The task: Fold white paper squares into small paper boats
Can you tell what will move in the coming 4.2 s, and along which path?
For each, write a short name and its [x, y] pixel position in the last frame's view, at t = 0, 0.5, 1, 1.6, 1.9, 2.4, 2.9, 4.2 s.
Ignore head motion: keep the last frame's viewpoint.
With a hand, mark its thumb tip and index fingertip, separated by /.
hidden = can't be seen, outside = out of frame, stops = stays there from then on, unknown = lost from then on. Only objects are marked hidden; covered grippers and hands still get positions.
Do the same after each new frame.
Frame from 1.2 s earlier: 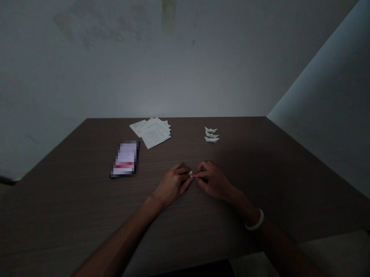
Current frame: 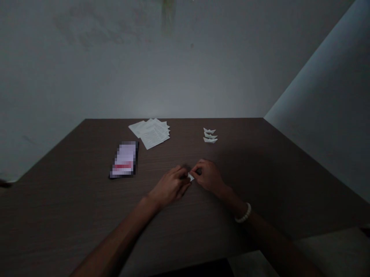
small folded white paper: [191, 177] [188, 175] [187, 174] [187, 173] [187, 172] [188, 170] [188, 166] [189, 169]
left hand: [191, 184]/[191, 185] [190, 180]/[189, 176] [186, 178]/[189, 171] [188, 173]/[191, 174] [188, 172]/[190, 173] [188, 174]/[189, 175] [186, 172]/[188, 173] [185, 171]/[188, 168]
right hand: [191, 172]/[192, 173] [191, 171]/[192, 173] [191, 172]/[191, 174] [189, 173]/[188, 173] [191, 172]/[189, 174] [191, 173]/[190, 175] [191, 171]/[193, 170] [195, 167]/[191, 166]

